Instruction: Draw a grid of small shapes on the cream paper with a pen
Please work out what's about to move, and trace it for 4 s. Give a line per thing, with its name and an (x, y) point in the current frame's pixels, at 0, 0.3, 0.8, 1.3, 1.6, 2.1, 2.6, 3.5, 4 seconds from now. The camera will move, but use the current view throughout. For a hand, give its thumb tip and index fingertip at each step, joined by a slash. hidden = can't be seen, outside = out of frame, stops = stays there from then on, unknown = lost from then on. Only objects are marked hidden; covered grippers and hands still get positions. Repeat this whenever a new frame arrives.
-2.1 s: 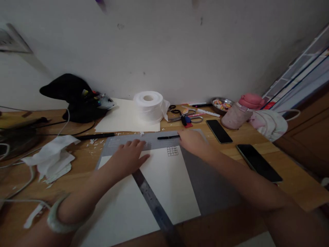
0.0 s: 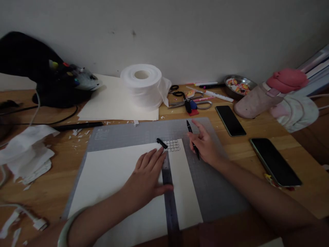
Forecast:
black pen: (193, 140) (194, 140) (201, 137) (195, 146) (191, 149) (190, 150) stops
left hand: (171, 184)/(168, 154) (174, 189)/(170, 159) (172, 190)/(168, 156) (172, 190)/(166, 153) (172, 190)/(165, 155) (176, 193)/(165, 156) stops
right hand: (187, 133)/(188, 123) (188, 133)/(192, 132) (188, 137)/(187, 137) (181, 147)/(179, 149) (178, 152)/(177, 151) (177, 154)/(176, 152) stops

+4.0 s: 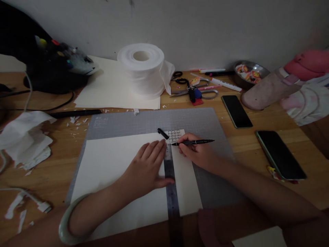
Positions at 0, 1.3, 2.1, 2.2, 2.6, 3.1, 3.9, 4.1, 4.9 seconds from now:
steel ruler: (172, 190) (172, 191) (172, 191) (172, 191) (172, 191) (172, 191) (175, 207) (176, 213) (202, 163)
black pen: (193, 143) (192, 147) (192, 144) (193, 143) (193, 141) (193, 141) (195, 136) (197, 141) (194, 156)
right hand: (180, 146)/(178, 144) (180, 154)/(181, 155) (179, 150)/(179, 151) (179, 147)/(179, 147) (180, 145)/(178, 144) (179, 144)/(179, 143) (181, 139)/(180, 139) (183, 139)/(179, 140) (190, 165)/(185, 156)

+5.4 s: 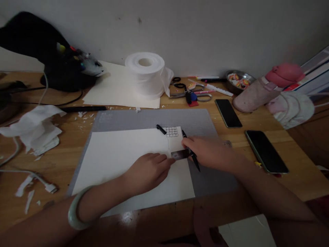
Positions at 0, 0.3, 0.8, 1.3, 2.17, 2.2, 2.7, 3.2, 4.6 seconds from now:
black pen: (191, 151) (194, 154) (195, 153) (191, 153) (193, 152) (193, 152) (193, 151) (192, 151) (205, 142)
left hand: (167, 167)/(173, 163) (167, 168)/(175, 161) (168, 162)/(174, 159) stops
right hand: (194, 151)/(187, 151) (191, 155)/(188, 154) (186, 156)/(187, 155) (182, 155)/(184, 153) (182, 155)/(185, 151) (182, 155)/(185, 151) (181, 154)/(185, 151) (181, 155)/(185, 152) (193, 138)/(187, 135)

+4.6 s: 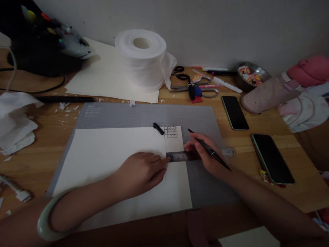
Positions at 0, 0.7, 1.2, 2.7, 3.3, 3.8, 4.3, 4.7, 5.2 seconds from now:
black pen: (209, 150) (200, 147) (192, 149) (201, 145) (202, 144) (202, 144) (206, 142) (200, 146) (199, 145)
left hand: (164, 169)/(169, 162) (165, 178)/(173, 165) (166, 177)/(173, 166) (165, 176)/(174, 164) (165, 176)/(174, 164) (165, 176)/(174, 164) (165, 176)/(175, 164) (165, 175)/(173, 165) (162, 171)/(173, 164)
right hand: (195, 144)/(187, 139) (186, 150)/(186, 148) (185, 152)/(178, 150) (193, 145)/(190, 147) (194, 145)/(192, 146) (194, 144)/(192, 146) (200, 151)/(195, 148) (196, 155)/(194, 156) (194, 155)/(195, 156)

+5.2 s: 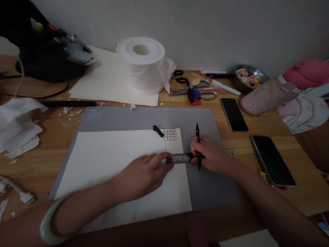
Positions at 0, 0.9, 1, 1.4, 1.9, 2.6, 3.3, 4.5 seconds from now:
steel ruler: (198, 156) (200, 157) (200, 157) (201, 146) stops
black pen: (198, 147) (200, 146) (202, 145) (202, 135) (200, 139) (201, 142) stops
left hand: (162, 173)/(173, 166) (164, 165)/(159, 139) (164, 165)/(159, 140) (164, 165)/(159, 140) (164, 165)/(159, 140) (164, 165)/(160, 141) (163, 163)/(160, 141) (148, 144)/(143, 144)
right hand: (193, 157)/(195, 158) (192, 159)/(196, 158) (193, 155)/(198, 156) (191, 142)/(198, 144) (188, 150)/(193, 149) (191, 152)/(195, 153) (197, 151)/(194, 152) (198, 152)/(196, 152)

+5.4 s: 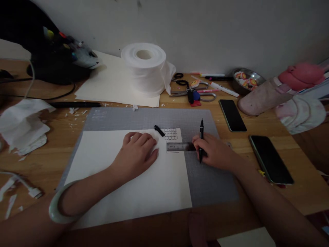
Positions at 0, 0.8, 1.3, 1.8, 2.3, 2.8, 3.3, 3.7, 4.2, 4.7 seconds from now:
left hand: (155, 149)/(154, 147) (155, 149)/(155, 145) (159, 155)/(168, 149) (160, 155)/(168, 150) (158, 154)/(168, 149) (158, 154)/(168, 149) (158, 155)/(167, 145) (159, 155)/(167, 148) (159, 155)/(167, 147) (164, 161)/(168, 148)

